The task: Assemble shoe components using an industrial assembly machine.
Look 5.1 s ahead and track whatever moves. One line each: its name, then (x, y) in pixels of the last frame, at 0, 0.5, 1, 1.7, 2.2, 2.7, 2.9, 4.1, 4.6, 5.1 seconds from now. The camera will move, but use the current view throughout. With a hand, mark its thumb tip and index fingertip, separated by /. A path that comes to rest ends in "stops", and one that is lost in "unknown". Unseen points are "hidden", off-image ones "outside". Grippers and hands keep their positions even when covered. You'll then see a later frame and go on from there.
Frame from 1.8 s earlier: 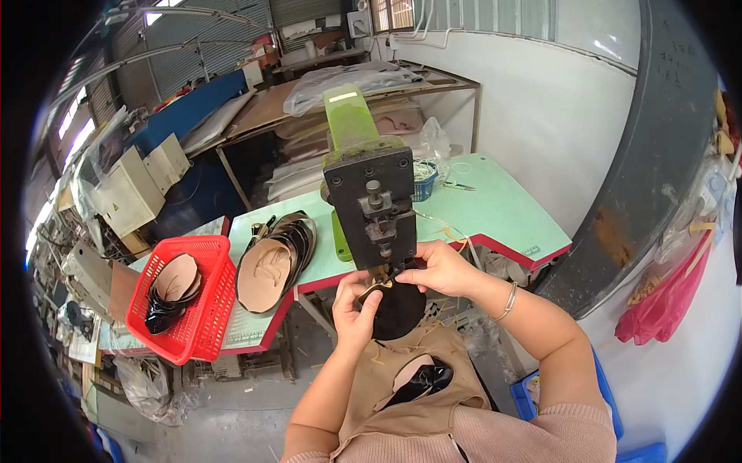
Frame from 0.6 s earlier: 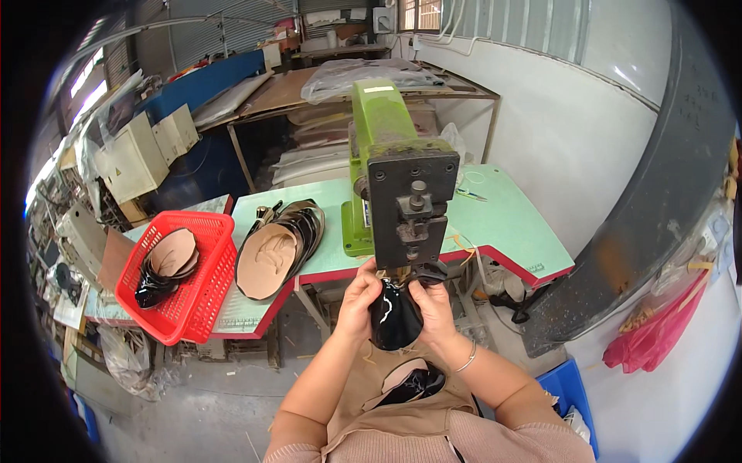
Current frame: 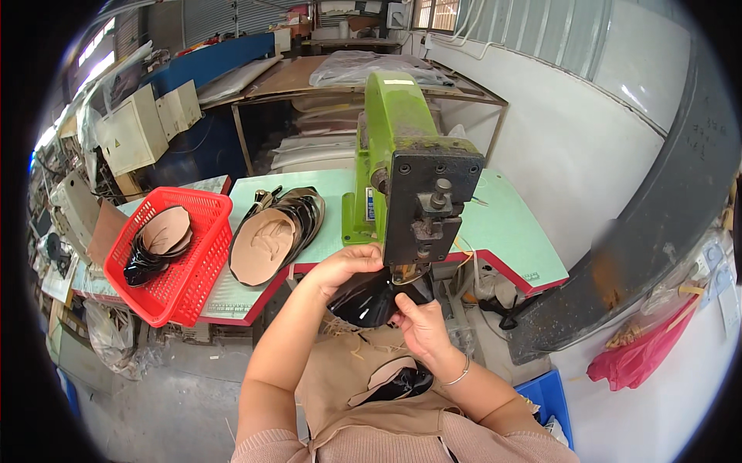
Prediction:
black patent shoe upper with beige lining: (378, 295) (367, 291) (359, 287) (362, 339) (340, 336) (310, 314) (300, 303) (262, 251) stops
black patent shoe upper with beige lining: (395, 381) (395, 381) (395, 381) (395, 381) (395, 381) (385, 382) (387, 383) (398, 356) (399, 300) (393, 297)
left hand: (383, 261)/(378, 268) (366, 257)/(364, 265) (347, 255)/(348, 264) (357, 333)/(358, 328) (316, 341)/(315, 322) (286, 325)/(297, 313) (274, 313)/(285, 304) (400, 367)/(392, 355) (395, 306)/(387, 296) (381, 302)/(374, 293)
right hand: (400, 294)/(400, 287) (378, 294)/(372, 288) (357, 290)/(350, 289) (370, 350)/(367, 346) (364, 328)/(351, 323) (383, 399)/(378, 388) (382, 396)/(379, 390) (411, 358)/(411, 348) (426, 290)/(423, 280) (413, 291)/(404, 261)

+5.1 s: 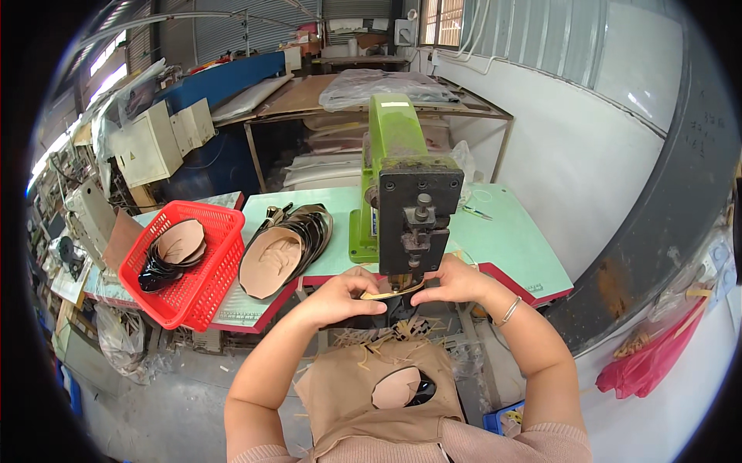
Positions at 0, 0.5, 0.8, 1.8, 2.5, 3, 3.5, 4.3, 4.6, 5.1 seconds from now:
black patent shoe upper with beige lining: (392, 307) (387, 306) (401, 299) (397, 297) (397, 301) (403, 297) (405, 296) (425, 290) (431, 290) (424, 290)
left hand: (382, 312)/(376, 304) (375, 306)/(371, 302) (397, 303)/(382, 297) (369, 299)/(365, 294) (367, 299)/(362, 294) (375, 287)/(362, 267) (399, 314)/(401, 300) (389, 313)/(392, 298) (407, 321)/(413, 304) (382, 317)/(387, 300)
right hand: (414, 302)/(405, 274) (396, 306)/(392, 274) (427, 300)/(421, 281) (403, 305)/(392, 274) (411, 305)/(395, 274) (401, 309)/(385, 269) (429, 312)/(410, 279) (433, 293)/(407, 272) (445, 287)/(415, 266) (428, 288)/(398, 268)

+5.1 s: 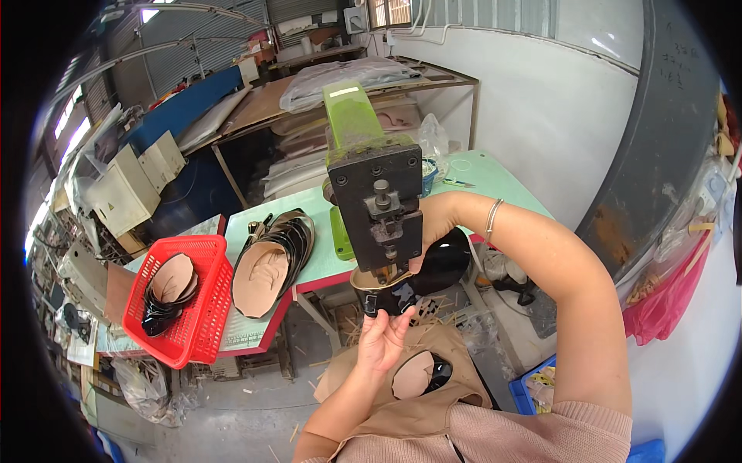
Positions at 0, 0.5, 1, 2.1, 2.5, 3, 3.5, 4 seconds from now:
black patent shoe upper with beige lining: (413, 279) (398, 290) (401, 292) (378, 288) (377, 292) (390, 305) (395, 301) (392, 297)
left hand: (380, 312)/(382, 294) (348, 310)/(356, 289) (392, 300)/(388, 281) (381, 297)/(378, 275) (371, 287)/(368, 271) (367, 302)/(362, 281) (388, 311)/(380, 291) (389, 303)/(379, 288)
right hand: (418, 274)/(384, 260) (408, 291)/(374, 263) (410, 286)/(379, 259) (404, 292)/(407, 274) (401, 298)/(415, 289) (396, 301)/(391, 267) (409, 294)/(397, 259) (409, 286)/(407, 271)

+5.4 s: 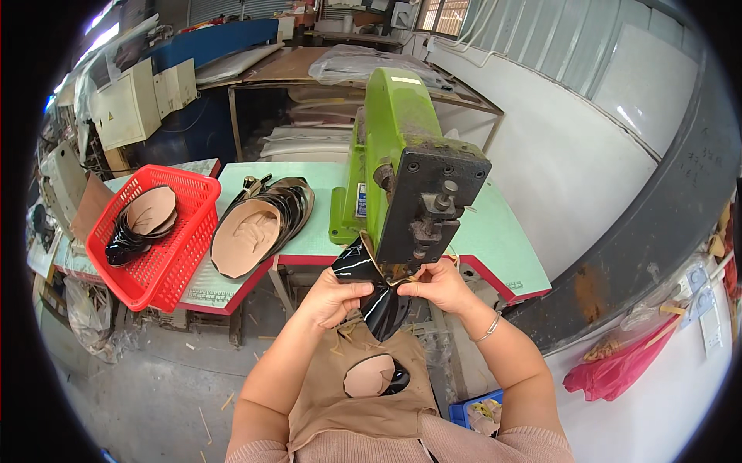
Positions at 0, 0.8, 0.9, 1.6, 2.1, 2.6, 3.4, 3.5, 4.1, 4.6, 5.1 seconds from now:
black patent shoe upper with beige lining: (376, 289) (376, 290) (378, 293) (400, 310) (389, 310) (393, 303) (391, 300) (395, 300) (382, 299) (364, 294) (355, 281)
left hand: (371, 286)/(371, 263) (366, 285)/(366, 261) (364, 289)/(365, 265) (371, 291)/(361, 287) (371, 296)/(368, 290) (373, 294)/(367, 292) (373, 291)/(364, 290) (375, 291)/(365, 291) (364, 279)/(360, 285) (361, 263)/(365, 258) (350, 250)/(348, 254)
right hand: (399, 289)/(413, 282) (395, 290)/(407, 280) (394, 293)/(396, 269) (387, 296)/(375, 257) (382, 291)/(381, 246) (414, 282)/(401, 262) (401, 278)/(399, 269) (405, 275)/(401, 268) (398, 274)/(394, 267) (389, 288)/(396, 275) (361, 288)/(368, 272)

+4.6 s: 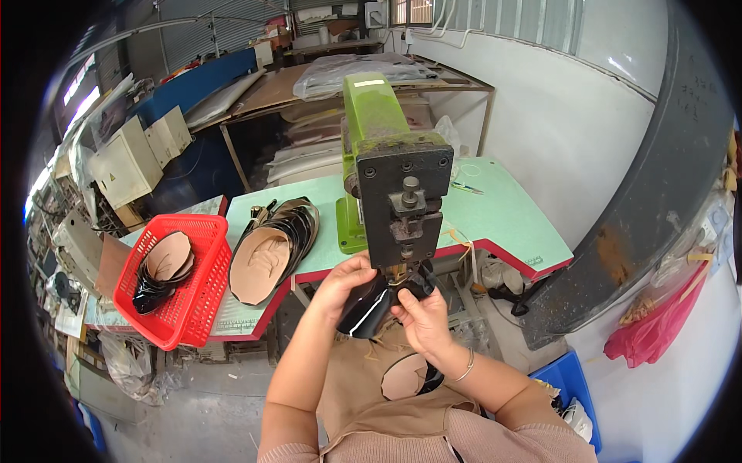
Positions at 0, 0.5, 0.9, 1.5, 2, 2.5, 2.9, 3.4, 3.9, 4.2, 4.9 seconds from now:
black patent shoe upper with beige lining: (380, 301) (369, 290) (378, 298) (363, 287) (402, 288) (400, 308) (404, 309) (398, 292) (377, 296) (387, 323) (257, 274)
left hand: (372, 271)/(376, 265) (358, 261)/(357, 264) (371, 272)/(367, 277) (347, 259)/(343, 268) (376, 307)/(377, 293) (390, 328)/(386, 321) (391, 323)/(378, 313) (390, 299)/(379, 294) (355, 302)/(347, 294) (370, 333)/(371, 305) (246, 274)/(240, 271)
right hand: (403, 291)/(408, 277) (376, 296)/(380, 278) (423, 289)/(414, 278) (399, 299)/(394, 286) (402, 308)/(401, 287) (413, 330)/(406, 316) (422, 310)/(426, 297) (426, 285)/(428, 270) (401, 302)/(394, 275) (409, 304)/(415, 310) (424, 397)/(429, 391)

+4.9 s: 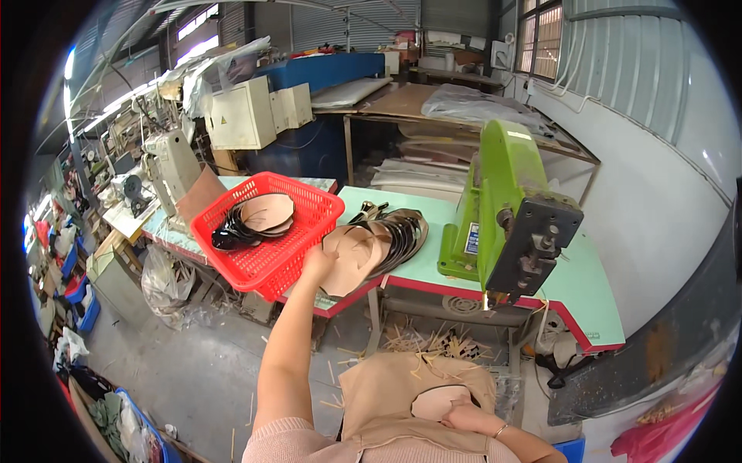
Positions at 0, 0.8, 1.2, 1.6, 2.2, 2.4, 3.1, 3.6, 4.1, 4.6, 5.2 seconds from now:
black patent shoe upper with beige lining: (439, 403) (458, 388) (463, 373) (474, 332) (466, 319) (461, 313) (472, 313) (471, 294) (471, 301) (479, 311) (486, 320)
left hand: (338, 253)/(333, 249) (448, 408)/(447, 401) (462, 389)/(464, 378) (469, 338)/(467, 325) (461, 323)/(460, 315) (454, 319)/(456, 307) (457, 314)/(453, 303) (477, 320)/(465, 302) (451, 305)/(444, 286) (454, 304)/(448, 301) (468, 314)/(458, 310)
right hand: (443, 425)/(449, 422) (471, 362)/(465, 362) (476, 383)/(481, 375) (495, 335)/(504, 323) (490, 323)/(491, 298) (482, 323)/(484, 287) (483, 319)/(484, 289) (505, 324)/(500, 300) (477, 326)/(480, 283) (492, 324)/(493, 306) (500, 325)/(506, 311)

